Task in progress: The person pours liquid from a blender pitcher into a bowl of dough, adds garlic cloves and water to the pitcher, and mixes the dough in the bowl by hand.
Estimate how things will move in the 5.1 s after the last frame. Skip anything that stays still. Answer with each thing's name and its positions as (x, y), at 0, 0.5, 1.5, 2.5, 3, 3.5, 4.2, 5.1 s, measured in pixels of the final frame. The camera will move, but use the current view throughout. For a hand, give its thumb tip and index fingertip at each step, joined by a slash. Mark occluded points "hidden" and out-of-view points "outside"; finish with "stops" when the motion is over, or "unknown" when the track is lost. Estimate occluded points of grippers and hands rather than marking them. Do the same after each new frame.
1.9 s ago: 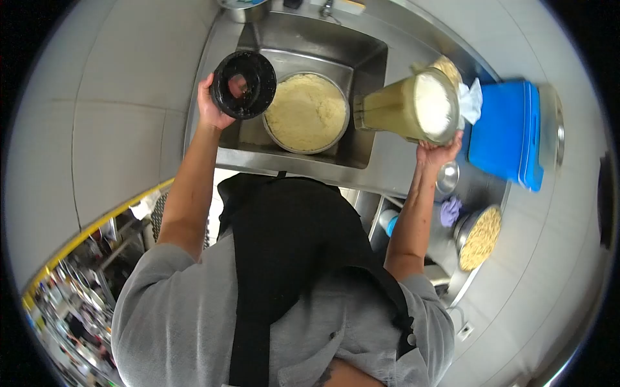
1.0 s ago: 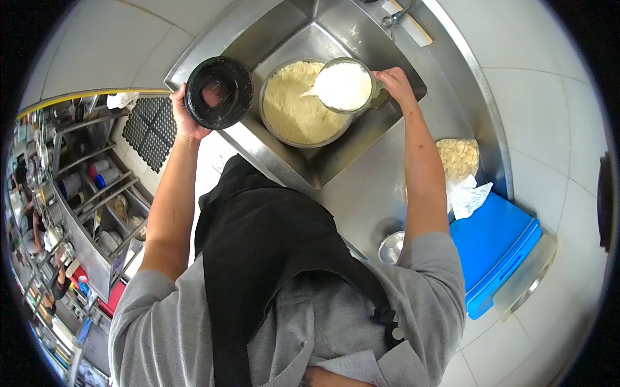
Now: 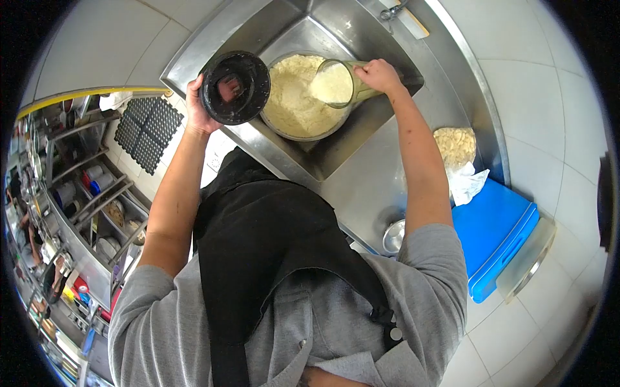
translucent blender pitcher: (347, 83) (349, 81) (359, 83) (358, 90) (350, 93) (372, 89) (349, 65) (376, 81)
round black blender lid: (235, 88) (226, 91) (217, 86) (211, 74) (195, 65) (178, 73) (179, 75) (170, 62)
left hand: (198, 75)/(231, 66) (187, 82)/(221, 70) (179, 74)/(213, 65) (176, 63)/(205, 59) (161, 59)/(187, 55) (155, 66)/(174, 62) (158, 68)/(158, 72) (379, 17)/(390, 27)
right hand: (356, 69)/(366, 76) (354, 66)/(362, 74) (341, 75)/(352, 81) (319, 89)/(321, 92) (338, 77)/(343, 84) (424, 97)/(422, 124) (384, 74)/(369, 92) (385, 97)/(368, 106)

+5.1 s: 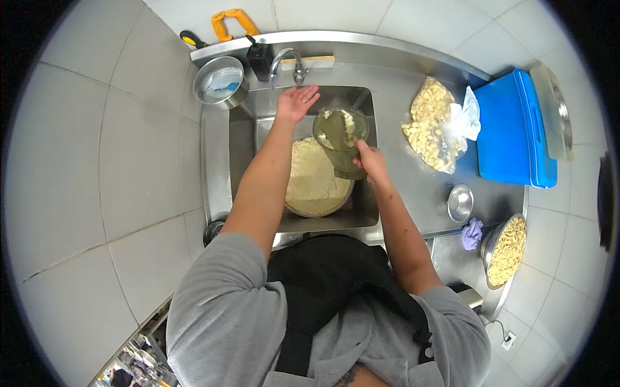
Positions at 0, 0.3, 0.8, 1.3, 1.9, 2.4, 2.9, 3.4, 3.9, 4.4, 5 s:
translucent blender pitcher: (342, 138) (305, 131) (275, 130) (293, 115) (284, 108) (265, 118) (296, 123) (374, 120) (316, 139) (315, 162) (320, 155)
left hand: (297, 89)/(309, 86) (261, 103)/(268, 98) (236, 114)/(245, 111) (262, 100)/(261, 95) (260, 95)/(258, 100) (252, 129)/(241, 132) (250, 98)/(248, 106) (316, 81)/(295, 83) (268, 135)/(271, 138) (284, 194)/(283, 195) (285, 200)/(284, 200)
right hand: (357, 143)/(354, 158) (322, 126)/(328, 142) (288, 116)/(299, 128) (308, 113)/(310, 126) (297, 107)/(295, 120) (273, 96)/(290, 116) (318, 124)/(318, 133) (400, 130)/(393, 136) (329, 125)/(346, 130) (322, 172)/(328, 147) (326, 175)/(326, 155)

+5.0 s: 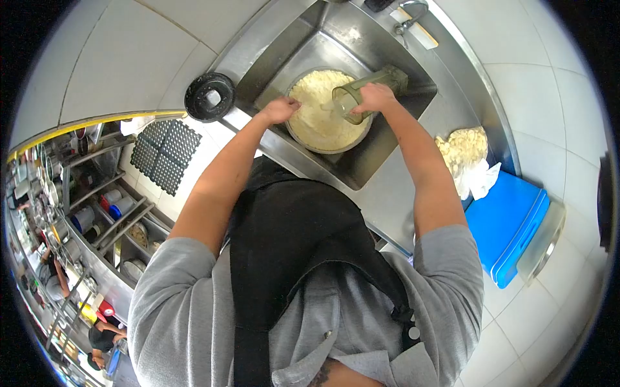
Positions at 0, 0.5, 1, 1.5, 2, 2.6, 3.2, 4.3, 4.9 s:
translucent blender pitcher: (365, 95) (370, 96) (375, 95) (377, 93) (379, 97) (414, 110) (430, 225) (425, 226) (425, 226)
plastic bag of peeled garlic: (467, 159) (467, 159) (467, 159) (467, 159) (467, 159) (467, 159) (467, 159) (471, 176) (475, 173)
left hand: (301, 104)/(297, 105) (299, 106)/(295, 105) (300, 107)/(294, 106) (301, 107)/(296, 106) (305, 105)/(300, 103) (312, 100)/(310, 98) (378, 130)/(377, 126) (476, 179)/(473, 170) (480, 151)/(483, 155)
right hand: (356, 115)/(367, 100) (358, 117)/(368, 102) (358, 117)/(370, 101) (354, 120)/(368, 105) (344, 125)/(358, 114) (437, 129)/(439, 132) (429, 247)/(420, 242) (494, 202)/(500, 195) (490, 214)/(493, 206)

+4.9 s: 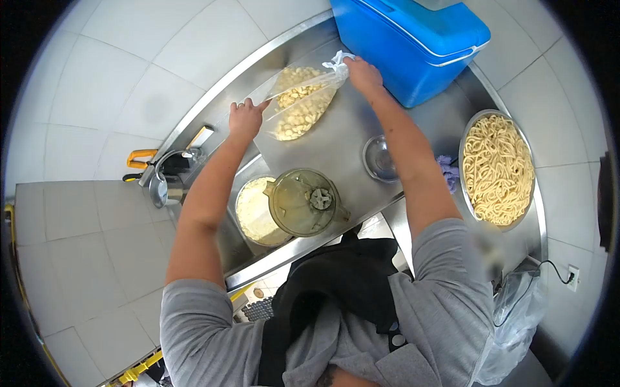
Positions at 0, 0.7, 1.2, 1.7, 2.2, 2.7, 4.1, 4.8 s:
plastic bag of peeled garlic: (300, 99) (302, 106) (290, 109) (299, 96) (305, 83) (309, 92) (307, 95) (312, 96)
small steel bowl: (380, 159) (375, 153) (303, 87) (316, 84) (328, 86) (321, 87) (325, 90) (339, 89)
left hand: (254, 113)/(266, 101) (280, 108)/(283, 90) (279, 102)/(287, 62) (287, 105)/(285, 102) (287, 62)/(291, 62) (280, 75)/(275, 70) (316, 88)/(302, 65) (332, 85)/(323, 64)
right hand: (353, 69)/(345, 64) (394, 153)/(401, 148) (310, 86)/(303, 73) (327, 75)/(328, 66) (336, 83)/(342, 77) (336, 79)/(341, 71) (326, 90)/(330, 79) (343, 92)/(347, 80)

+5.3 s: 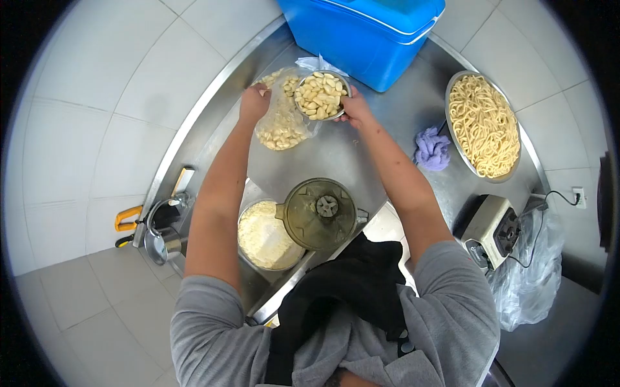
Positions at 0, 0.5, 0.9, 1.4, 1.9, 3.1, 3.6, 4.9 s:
plastic bag of peeled garlic: (281, 114) (275, 125) (275, 125) (275, 125) (279, 111) (278, 99) (285, 95) (281, 99)
small steel bowl: (322, 96) (337, 127) (323, 205) (334, 187) (316, 103) (293, 75) (297, 87) (308, 86)
left hand: (271, 90)/(266, 89) (258, 174)/(243, 140) (346, 261)/(282, 214) (345, 250)/(285, 210) (286, 130)/(275, 141) (282, 123)/(249, 107) (289, 97)/(262, 85) (253, 100)/(255, 97)
right hand: (338, 98)/(337, 86) (362, 134)/(357, 112) (351, 214)/(328, 193) (367, 203)/(349, 184) (334, 105)/(323, 81) (300, 73)/(292, 56) (295, 88)/(291, 78) (323, 91)/(323, 78)

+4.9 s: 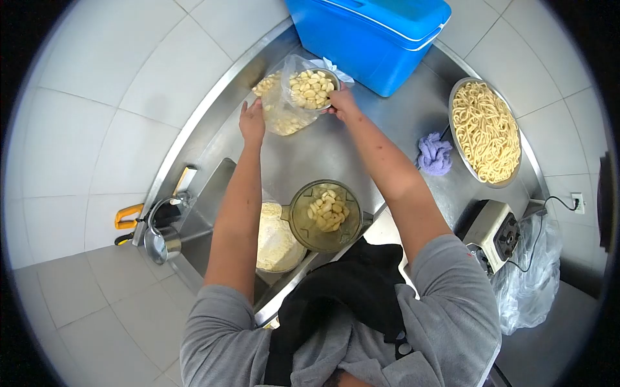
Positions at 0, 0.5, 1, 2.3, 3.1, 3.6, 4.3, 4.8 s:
small steel bowl: (314, 89) (323, 92) (331, 188) (367, 169) (367, 169) (367, 169) hidden hidden
left hand: (260, 100)/(261, 98) (258, 125)/(238, 118) (339, 258)/(282, 211) (253, 239)/(249, 233) (244, 256)/(242, 250) (246, 260)/(244, 255) (241, 261)/(238, 256) (239, 269)/(237, 264)
right hand: (330, 94)/(329, 81) (344, 98)/(339, 81) (361, 195)/(341, 166) (341, 227)/(343, 217) (324, 224)/(325, 221) (325, 227)/(322, 226) (179, 237)/(177, 235) (186, 213)/(185, 209)

